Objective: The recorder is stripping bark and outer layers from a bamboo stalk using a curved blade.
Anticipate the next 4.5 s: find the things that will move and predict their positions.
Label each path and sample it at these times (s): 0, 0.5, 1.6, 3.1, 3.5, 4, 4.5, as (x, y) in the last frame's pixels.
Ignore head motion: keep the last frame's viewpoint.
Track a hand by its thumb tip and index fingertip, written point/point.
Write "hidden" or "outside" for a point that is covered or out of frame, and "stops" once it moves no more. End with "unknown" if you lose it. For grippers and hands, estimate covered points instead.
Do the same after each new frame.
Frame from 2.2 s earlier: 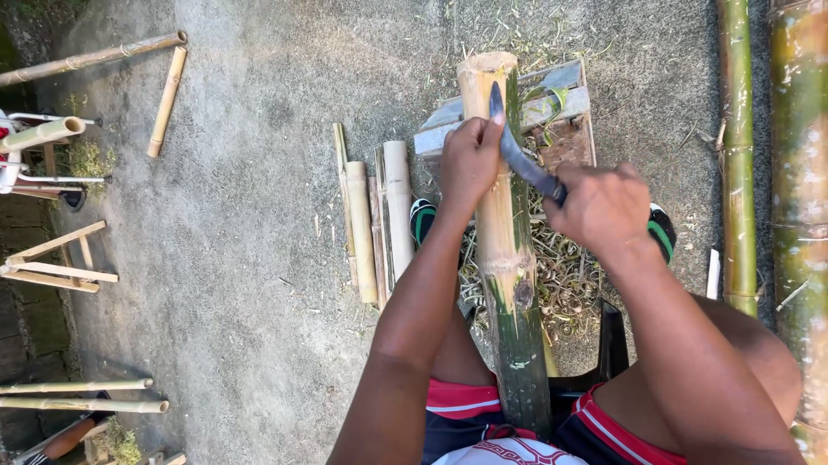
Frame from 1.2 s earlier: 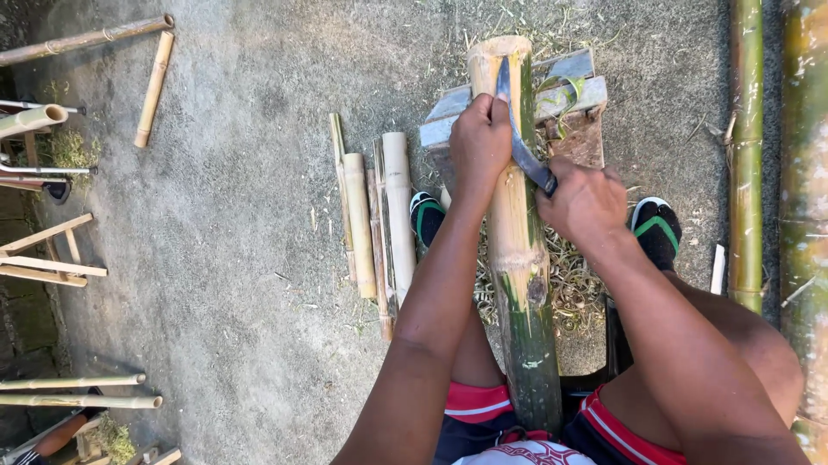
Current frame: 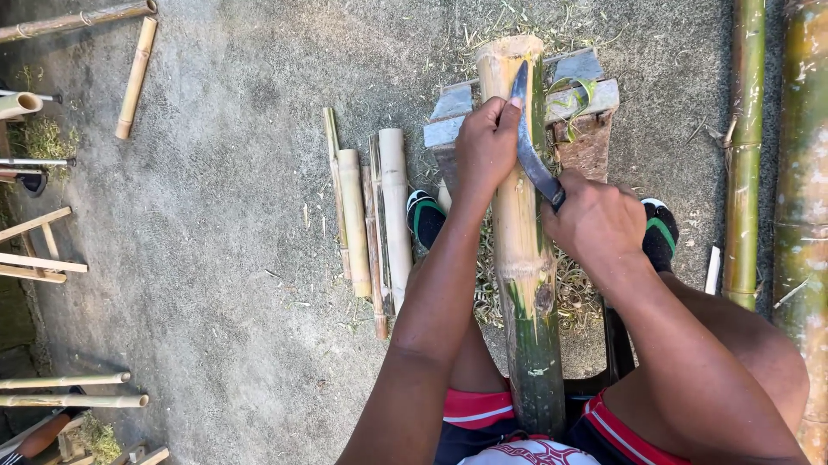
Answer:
curved sickle knife: (528, 155) (530, 155) (531, 151) (603, 102) (635, 98) (612, 104) (624, 110)
thick, partly peeled green bamboo stalk: (525, 252) (521, 251) (519, 250) (519, 246) (518, 245) (508, 255) (512, 260)
left hand: (517, 100)/(508, 127) (515, 96)/(508, 124) (515, 89)/(506, 118) outside/(467, 15) (562, 183)/(551, 132) (562, 274)/(470, 204) (543, 264)/(470, 193)
right hand: (550, 200)/(568, 191) (547, 202)/(566, 191) (548, 204)/(560, 189) (590, 154)/(604, 163) (615, 146)/(638, 142) (622, 130)/(613, 149) (646, 137)/(634, 162)

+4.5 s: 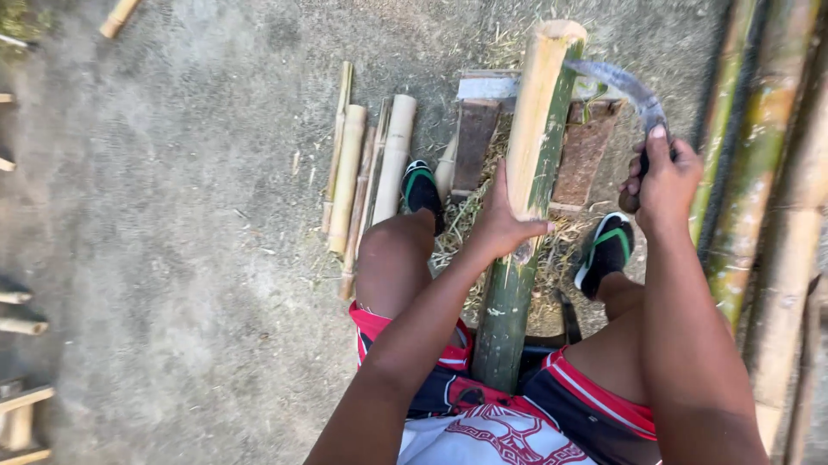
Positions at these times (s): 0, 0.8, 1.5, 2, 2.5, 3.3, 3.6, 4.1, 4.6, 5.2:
curved sickle knife: (647, 103) (660, 70) (679, 61) (674, 61) (668, 66) (676, 70) (673, 76) (677, 84) (673, 95) (662, 108)
thick, partly peeled green bamboo stalk: (523, 220) (535, 222) (544, 229) (542, 225) (544, 222) (553, 230) (554, 231) (551, 227) (551, 228) (548, 215)
left hand: (551, 226)/(496, 155) (634, 36)/(632, 11) (627, 36)/(623, 32) (618, 37)/(619, 37) (613, 46)/(613, 39) (624, 44)/(621, 43) (620, 57)/(618, 50) (618, 70)/(616, 63) (614, 80)/(608, 73) (595, 105)/(592, 100)
right hand: (660, 128)/(643, 150) (675, 95)/(669, 122) (668, 81)/(664, 117) (667, 88)/(664, 117) (666, 84)/(661, 119) (678, 91)/(673, 127) (677, 95)/(672, 132) (686, 103)/(683, 136) (681, 116)/(680, 145) (676, 124)/(673, 152)

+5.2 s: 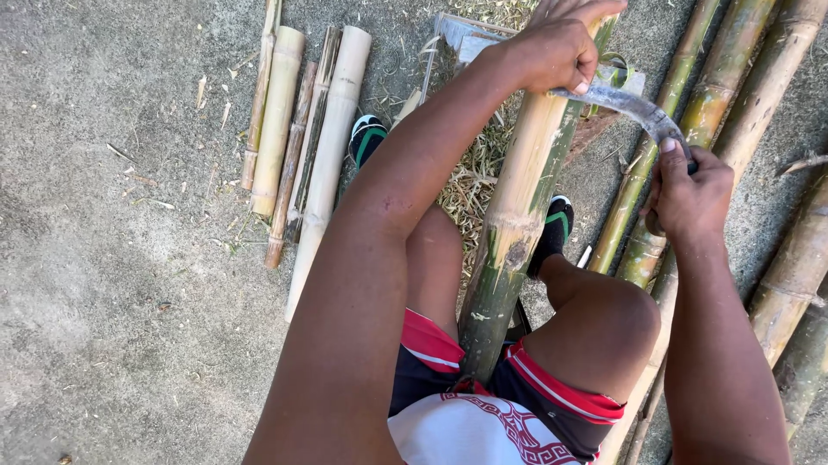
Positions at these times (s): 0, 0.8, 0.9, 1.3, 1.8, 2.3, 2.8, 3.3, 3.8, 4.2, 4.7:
curved sickle knife: (653, 119) (657, 139) (653, 150) (644, 178) (644, 167) (632, 190) (609, 245) (685, 211) (655, 208) (653, 188) (598, 103)
thick, partly peeled green bamboo stalk: (517, 211) (519, 214) (521, 211) (528, 206) (528, 199) (529, 196) (528, 206) (527, 189) (518, 201) (522, 200) (504, 196)
left hand: (581, 97)/(582, 92) (576, 107)/(575, 104) (572, 117)/(574, 114) (565, 156)/(565, 150) (574, 125)/(572, 124) (556, 160)/(558, 158) (524, 221)/(526, 218) (561, 143)/(535, 123) (537, 231)/(489, 185) (531, 225)/(498, 189) (528, 83)/(539, 43)
right hand: (669, 140)/(656, 167) (667, 159)/(657, 192) (666, 169)/(656, 199) (659, 199)/(649, 224) (655, 193)/(642, 217) (646, 215)/(638, 235) (627, 257)/(624, 283) (677, 249)/(643, 257) (656, 238)/(623, 246) (655, 223)/(624, 233) (612, 121)/(600, 150)

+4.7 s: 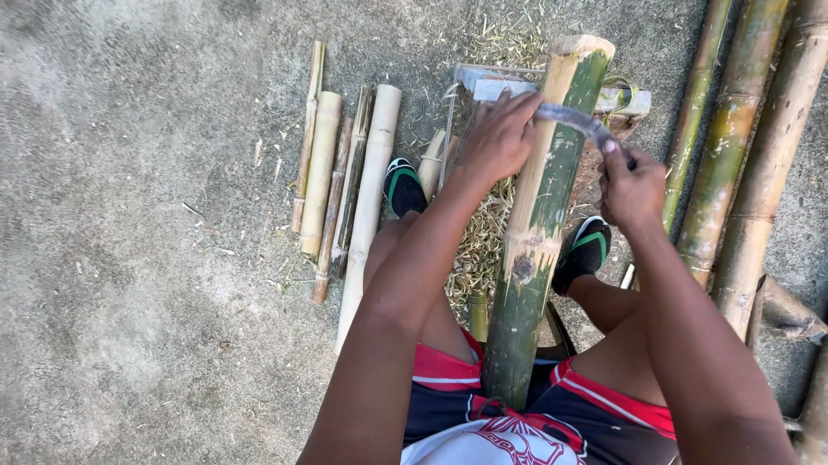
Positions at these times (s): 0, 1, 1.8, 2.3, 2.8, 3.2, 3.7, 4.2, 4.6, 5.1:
curved sickle knife: (595, 130) (597, 110) (546, 234) (585, 99) (582, 133) (537, 225) (561, 157) (518, 245) (561, 179) (579, 43)
left hand: (530, 121)/(536, 87) (524, 119)/(540, 87) (476, 247)/(491, 217) (515, 112)/(539, 85) (509, 140)/(523, 123) (469, 235)/(486, 211) (498, 175)/(514, 137) (457, 258)/(469, 241) (507, 171)/(503, 165) (531, 39)/(519, 41)
right hand: (609, 145)/(603, 171) (604, 121)/(612, 149) (562, 241)/(570, 263) (597, 118)/(602, 142) (584, 149)/(591, 173) (550, 232)/(565, 252) (567, 173)/(582, 194) (533, 250)/(550, 260) (575, 187)/(578, 209) (596, 56)/(602, 80)

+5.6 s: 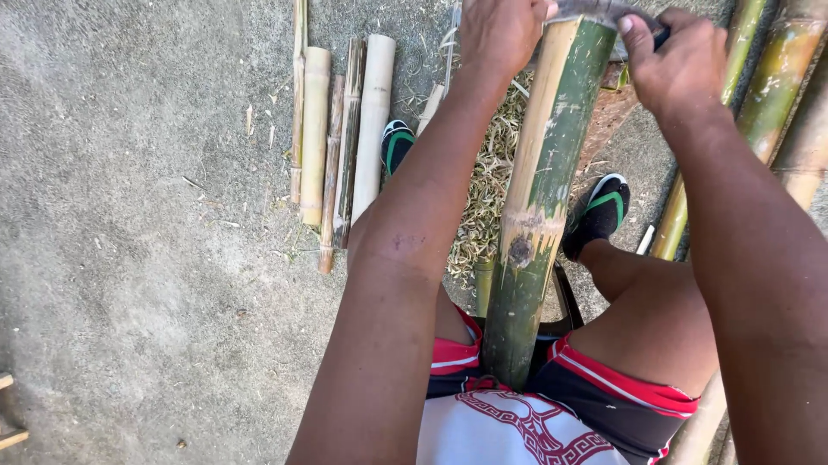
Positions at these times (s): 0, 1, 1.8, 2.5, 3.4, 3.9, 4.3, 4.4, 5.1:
curved sickle knife: (611, 12) (570, 204) (587, 57) (574, 47) (544, 191) (549, 197) (569, 109) (566, 119) (533, 252)
right hand: (630, 28)/(648, 36) (581, 217)/(602, 226) (600, 68)/(616, 99) (585, 58)/(604, 83) (554, 202)/(579, 227) (559, 208)/(580, 231) (582, 122)/(601, 142) (577, 130)/(598, 151) (546, 259)/(564, 281)

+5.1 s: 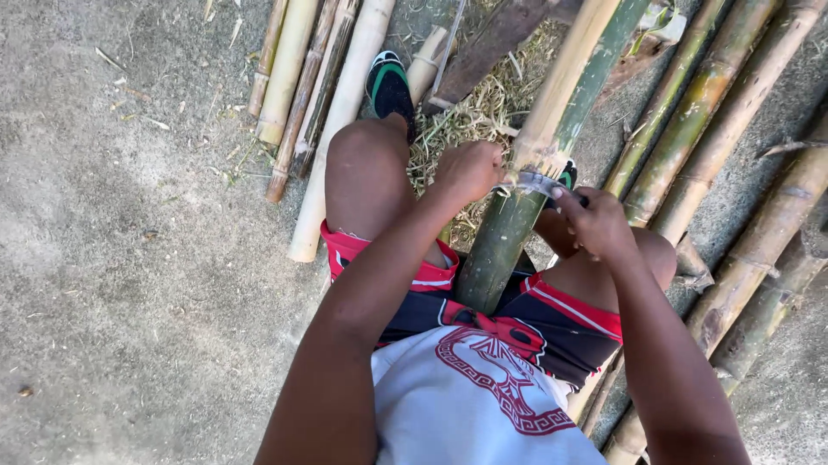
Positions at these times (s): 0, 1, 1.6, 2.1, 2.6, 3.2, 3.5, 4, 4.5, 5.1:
curved sickle knife: (545, 186) (540, 153) (592, 84) outside outside (613, 8) (614, 12) (602, 49) (576, 113) (536, 169)
left hand: (505, 167)/(497, 169) (494, 135)/(487, 139) (555, 67)/(550, 66) outside outside outside outside (575, 29)/(566, 28) (544, 95)/(538, 96) (508, 155)/(502, 156)
right hand: (560, 190)/(567, 217) (554, 160)/(559, 168) (609, 91)/(605, 112) outside outside/(648, 3) (619, 22)/(630, 42) (621, 23)/(630, 49) (609, 58)/(624, 75) (583, 121)/(594, 136) (550, 170)/(556, 171)

